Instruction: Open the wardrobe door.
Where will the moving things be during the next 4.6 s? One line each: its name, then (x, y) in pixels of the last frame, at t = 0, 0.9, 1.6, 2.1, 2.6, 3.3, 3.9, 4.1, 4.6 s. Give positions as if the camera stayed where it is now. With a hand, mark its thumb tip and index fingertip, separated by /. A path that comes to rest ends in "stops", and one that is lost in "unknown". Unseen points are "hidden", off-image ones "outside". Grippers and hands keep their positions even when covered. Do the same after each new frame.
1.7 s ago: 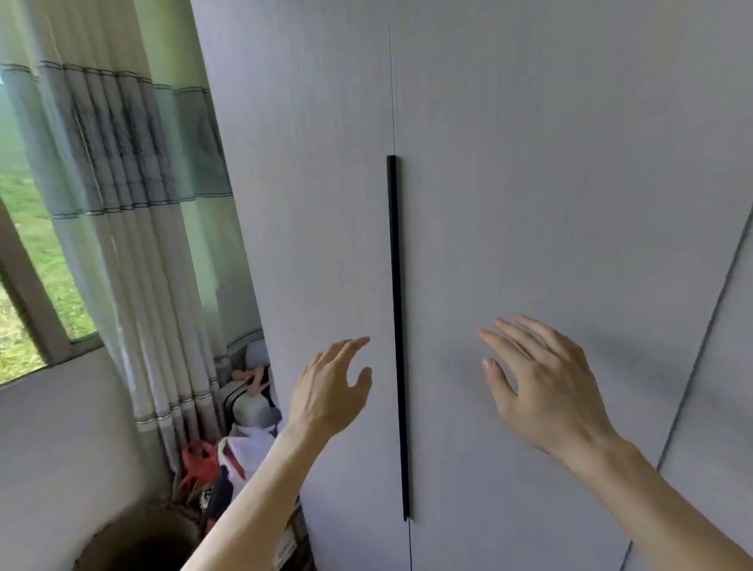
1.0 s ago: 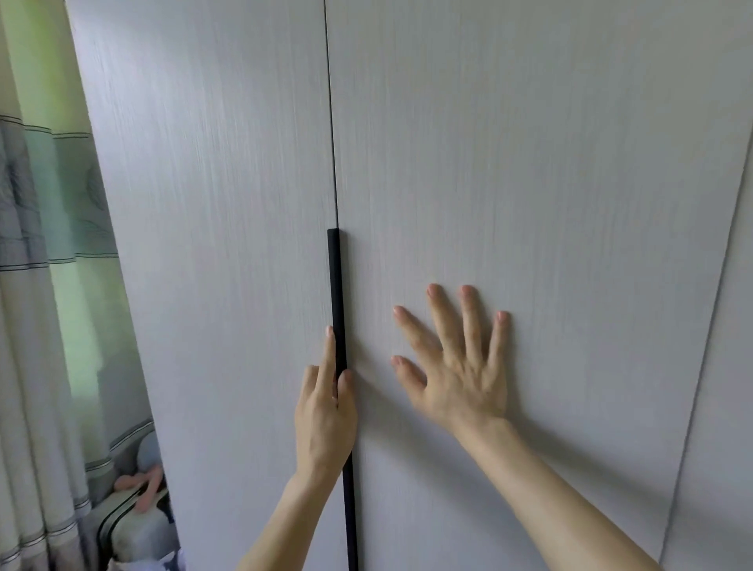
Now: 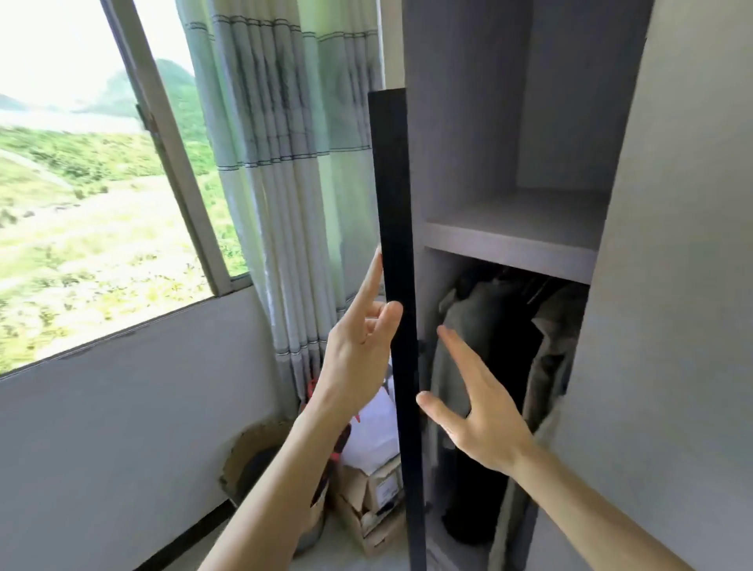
wardrobe door with black handle: (398, 259) (333, 271) (367, 337) stops
plain wardrobe door without handle: (671, 318) (671, 318) (671, 318) (671, 318) (671, 318) outside outside outside outside
left hand: (390, 299)/(375, 246) (233, 288)/(199, 246) (252, 366)/(226, 327) (473, 440)/(476, 407) (593, 286)/(582, 258) (586, 285)/(588, 297) (610, 427)/(599, 431) outside/(673, 549) outside
right hand: (419, 396)/(442, 325) (278, 376)/(272, 326) (322, 391)/(314, 362) (525, 484)/(535, 465) (724, 327)/outside (692, 328)/(734, 280) outside/(643, 546) outside outside

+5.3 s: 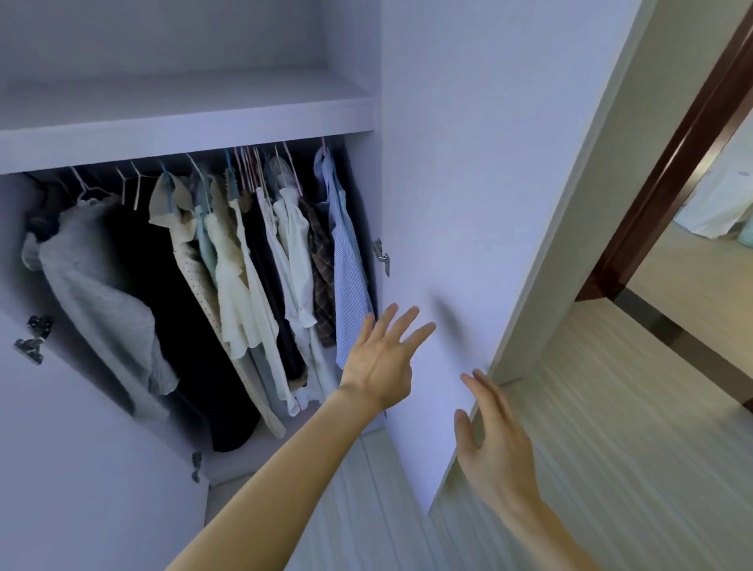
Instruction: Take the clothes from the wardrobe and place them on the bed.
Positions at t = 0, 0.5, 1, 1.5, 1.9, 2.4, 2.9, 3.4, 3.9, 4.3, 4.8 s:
light blue knit sweater on hanger: hidden hidden hidden (334, 232) (332, 226) (334, 242) (317, 315) (249, 452) outside outside outside
left hand: (395, 354)/(430, 315) (239, 407)/(244, 367) (181, 177)/(164, 122) (197, 144)/(173, 104) (200, 146)/(175, 105) (202, 148)/(172, 100) (231, 276)/(230, 257) (209, 384)/(217, 372) (73, 548)/(101, 517) outside outside
right hand: (461, 413)/(464, 378) (334, 369)/(329, 352) (317, 206)/(320, 197) (327, 206)/(328, 198) (330, 205)/(328, 200) (331, 214)/(327, 202) (311, 327)/(305, 311) (230, 495)/(223, 468) outside (48, 565)/(3, 529) outside

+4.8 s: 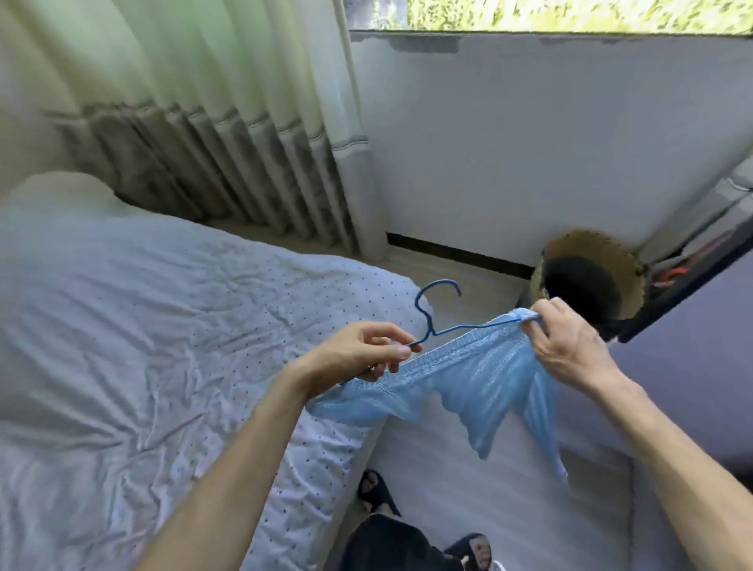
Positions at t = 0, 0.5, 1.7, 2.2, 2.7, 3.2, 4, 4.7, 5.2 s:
light blue knit sweater on hanger: (453, 377) (265, 493) (133, 420) (178, 429) (213, 422) stops
left hand: (409, 353)/(416, 356) (192, 449)/(212, 456) (6, 381)/(16, 383) (81, 387)/(88, 390) (219, 461)/(206, 449) (223, 425)/(223, 427) outside outside outside
right hand: (523, 318)/(531, 329) (325, 352)/(342, 356) (121, 333)/(123, 313) (222, 394)/(215, 376) (256, 429)/(250, 419) (286, 380)/(282, 368) outside unknown

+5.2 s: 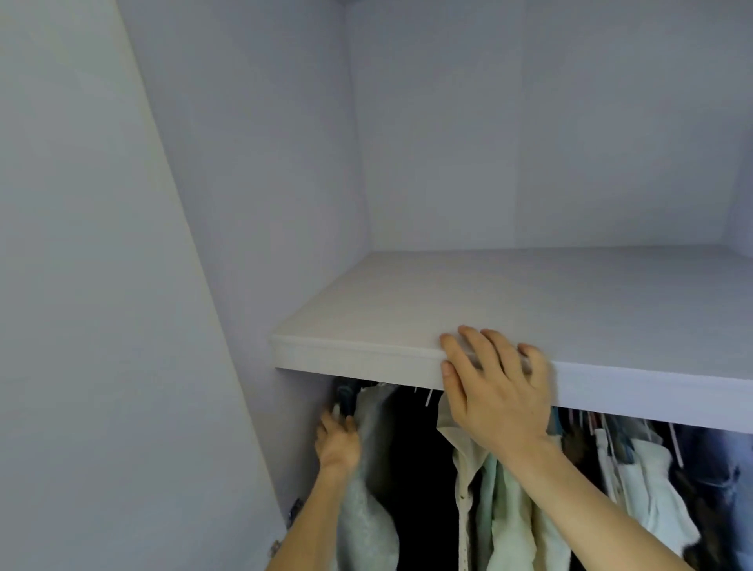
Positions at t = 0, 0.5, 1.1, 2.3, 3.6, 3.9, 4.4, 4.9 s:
blue jeans on black hanger: (345, 400) (359, 402) (343, 429) hidden hidden hidden hidden hidden
left hand: (348, 419)/(324, 408) (356, 403)/(349, 414) (323, 391)/(334, 415) unknown
right hand: (455, 358)/(458, 332) (453, 358)/(456, 335) (454, 355)/(457, 334) outside unknown

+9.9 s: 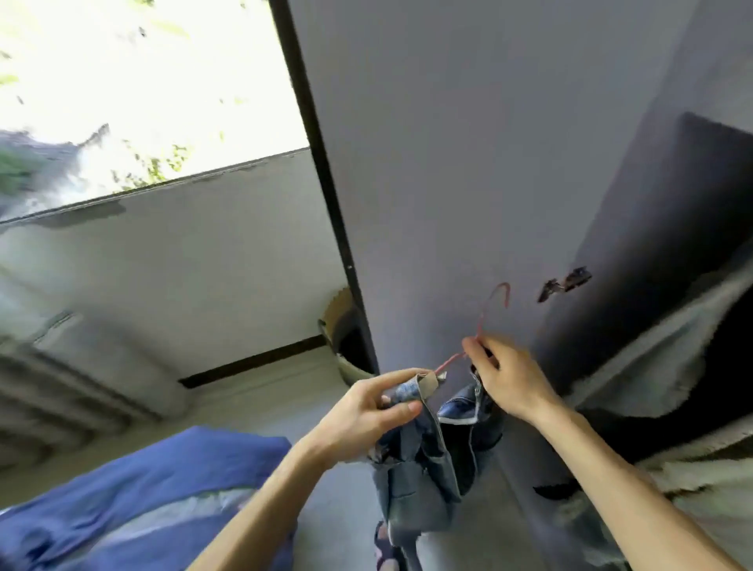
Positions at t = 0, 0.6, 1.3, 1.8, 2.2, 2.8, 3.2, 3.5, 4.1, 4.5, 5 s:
faded blue jeans on pink hanger: (424, 465) outside outside outside outside outside outside outside outside outside outside
left hand: (418, 408)/(433, 379) (87, 542)/(97, 516) outside outside outside outside outside outside outside outside (204, 479)/(217, 449)
right hand: (465, 340)/(471, 362) (98, 450)/(137, 446) outside outside/(1, 509) outside outside/(10, 556) (49, 562)/(42, 536) (21, 554)/(9, 530) (28, 564)/(32, 550) (70, 540)/(84, 534) (251, 489)/(260, 471)

